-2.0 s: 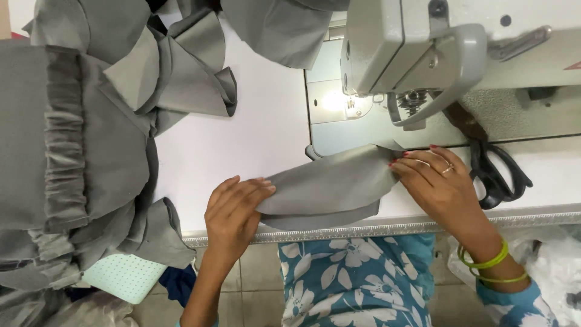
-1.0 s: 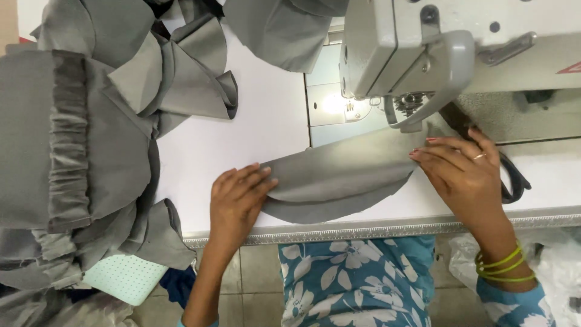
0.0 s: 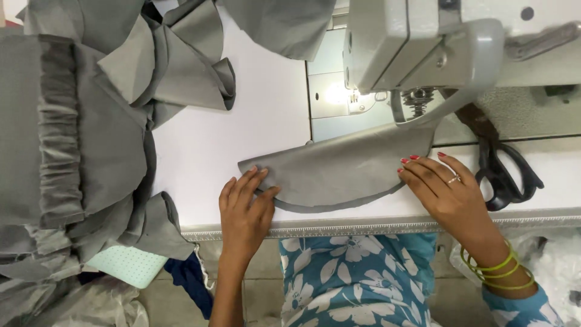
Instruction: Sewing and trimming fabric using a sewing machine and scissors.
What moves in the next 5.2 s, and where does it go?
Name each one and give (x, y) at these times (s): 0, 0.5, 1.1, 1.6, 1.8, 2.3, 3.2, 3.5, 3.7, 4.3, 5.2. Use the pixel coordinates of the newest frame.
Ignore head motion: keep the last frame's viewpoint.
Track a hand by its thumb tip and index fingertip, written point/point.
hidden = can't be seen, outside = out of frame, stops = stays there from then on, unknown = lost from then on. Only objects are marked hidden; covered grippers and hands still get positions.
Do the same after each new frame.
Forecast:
grey oval fabric piece: (338, 169) (337, 171) (320, 179) (321, 176) (323, 178) (318, 179) (320, 180) (320, 181) (321, 181) (317, 181) (322, 182)
left hand: (268, 200)/(275, 190) (268, 200)/(268, 186) (229, 161)/(223, 157) (317, 174)/(308, 147) (292, 167)/(285, 148) (243, 171)/(237, 163) (290, 197)/(282, 179) (296, 228)/(294, 210) (290, 225)/(291, 212) (283, 218)/(282, 205) (337, 193)/(310, 149)
right hand: (418, 184)/(404, 167) (428, 197)/(408, 176) (386, 214)/(375, 198) (371, 213)/(375, 178) (373, 194)/(382, 144) (377, 189)/(381, 146) (377, 196)/(377, 167) (385, 183)/(389, 154) (388, 181)/(393, 149) (389, 179)/(393, 150) (387, 180)/(391, 154)

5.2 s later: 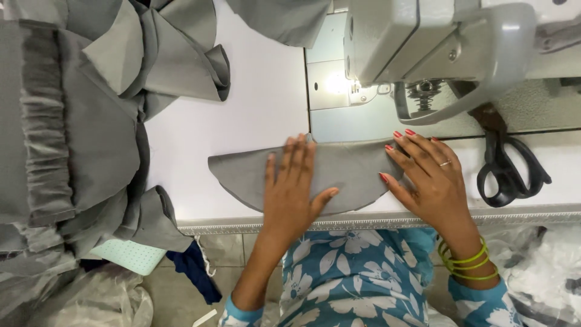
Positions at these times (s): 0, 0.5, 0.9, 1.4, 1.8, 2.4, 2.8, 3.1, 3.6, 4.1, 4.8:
grey oval fabric piece: (320, 177) (311, 179) (312, 176) (310, 175) (310, 176) (310, 178) (309, 178) (305, 178) (306, 178) (310, 178) (291, 176)
left hand: (335, 188)/(308, 143) (216, 164)/(208, 155) (212, 163)/(205, 158) (222, 168)/(197, 150) (224, 169)/(194, 149) (224, 171)/(194, 148) (317, 189)/(295, 150) (356, 201)/(334, 152) (361, 200)/(336, 145) (267, 164)/(231, 133) (401, 138)/(394, 139)
right hand: (387, 175)/(392, 149) (416, 153)/(414, 134) (406, 159)/(413, 133) (397, 173)/(410, 127) (403, 167)/(411, 125) (404, 168)/(411, 126) (388, 175)/(381, 150) (386, 176)/(382, 151) (386, 176)/(381, 152) (388, 175)/(384, 153) (489, 175)/(511, 146)

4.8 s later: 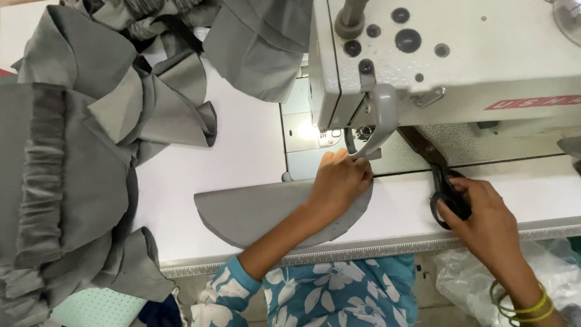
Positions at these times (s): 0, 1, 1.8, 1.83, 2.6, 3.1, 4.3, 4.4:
grey oval fabric piece: (277, 212) (283, 209) (284, 208) (284, 208) (291, 217) (291, 217) (326, 212) (327, 213)
large black tailor's scissors: (439, 170) (418, 242) (420, 244) (420, 244) (441, 215) (445, 165) (443, 160) (443, 160)
left hand: (367, 176)/(362, 177) (372, 175)/(364, 163) (373, 177)/(366, 161) (373, 177)/(366, 162) (326, 191)/(318, 175) (208, 204)/(207, 197) (335, 216)/(337, 209) (321, 201)/(323, 194)
right hand: (442, 204)/(454, 179) (429, 281)/(429, 283) (433, 285)/(432, 287) (434, 286)/(432, 284) (460, 259)/(458, 254) (453, 198)/(469, 179) (363, 230)/(364, 214) (395, 212)/(397, 196)

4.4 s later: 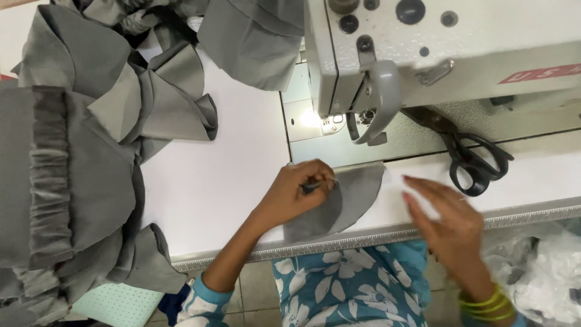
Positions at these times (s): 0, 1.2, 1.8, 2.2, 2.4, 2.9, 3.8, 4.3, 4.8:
grey oval fabric piece: (334, 202) (328, 203) (329, 206) (329, 206) (329, 205) (332, 206) (154, 89) stops
grey oval fabric piece: hidden hidden hidden hidden hidden hidden (288, 3) outside (114, 162)
large black tailor's scissors: (455, 142) (419, 234) (410, 227) (408, 231) (408, 230) (422, 223) (456, 149) (448, 147) (446, 148)
left hand: (327, 190)/(329, 182) (329, 181)/(330, 176) (326, 185)/(329, 179) (326, 186)/(329, 179) (328, 187)/(329, 182) (328, 186)/(331, 180) (248, 66)/(249, 44) (266, 41)/(262, 13) (203, 194)/(203, 179)
right hand: (405, 198)/(407, 182) (444, 272)/(445, 263) (416, 270)/(436, 254) (415, 274)/(433, 255) (412, 271)/(434, 257) (429, 265)/(441, 260) (467, 181)/(479, 158) (463, 185)/(474, 160) (425, 214)/(438, 179)

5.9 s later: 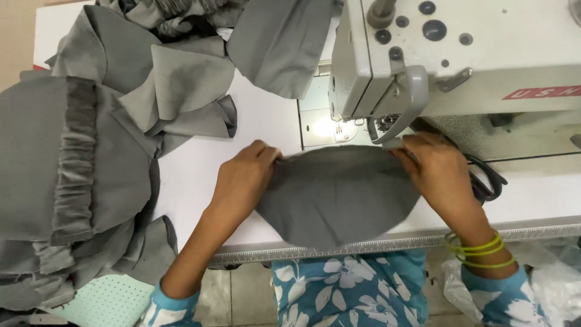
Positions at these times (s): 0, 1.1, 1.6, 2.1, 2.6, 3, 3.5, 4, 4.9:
grey oval fabric piece: (336, 196) (333, 194) (335, 197) (335, 197) (340, 194) (341, 192) (335, 193) (340, 193) (348, 190)
left hand: (271, 168)/(277, 159) (270, 212)/(275, 206) (272, 214)/(277, 213) (276, 215)/(285, 201) (340, 197)/(336, 170) (337, 198)/(334, 170) (323, 202)/(315, 172) (335, 208)/(310, 169) (355, 184)/(350, 159)
right hand: (398, 159)/(400, 146) (399, 217)/(393, 207) (399, 222)/(388, 207) (386, 229)/(389, 215) (389, 224)/(390, 216) (356, 230)/(369, 192) (347, 235)/(355, 184) (364, 236)/(377, 188) (338, 258)/(348, 210)

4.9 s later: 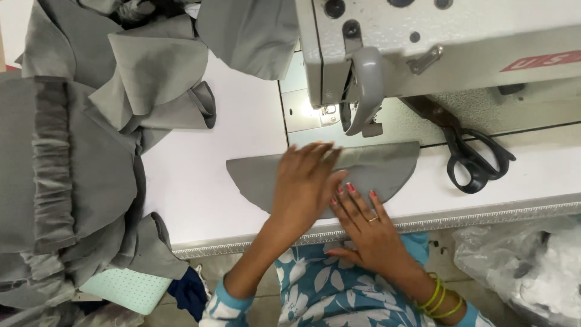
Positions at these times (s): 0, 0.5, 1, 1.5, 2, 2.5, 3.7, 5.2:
grey oval fabric piece: (331, 180) (318, 183) (317, 181) (318, 184) (315, 184) (315, 179) (313, 179) (321, 184)
large black tailor's scissors: (453, 134) (453, 134) (453, 134) (453, 134) (461, 150) (456, 207) (454, 211) (480, 183)
left hand: (340, 173)/(333, 146) (404, 152)/(402, 147) (410, 154)/(405, 147) (408, 151)/(413, 130) (407, 150)/(410, 116) (406, 148)/(409, 112) (404, 151)/(410, 113) (361, 167)/(346, 151)
right hand: (328, 248)/(338, 198) (322, 248)/(331, 204) (323, 244)/(330, 205) (442, 187)/(446, 168) (473, 180)/(482, 156) (457, 250)/(460, 251) (446, 258)/(461, 245) (483, 228)/(494, 221)

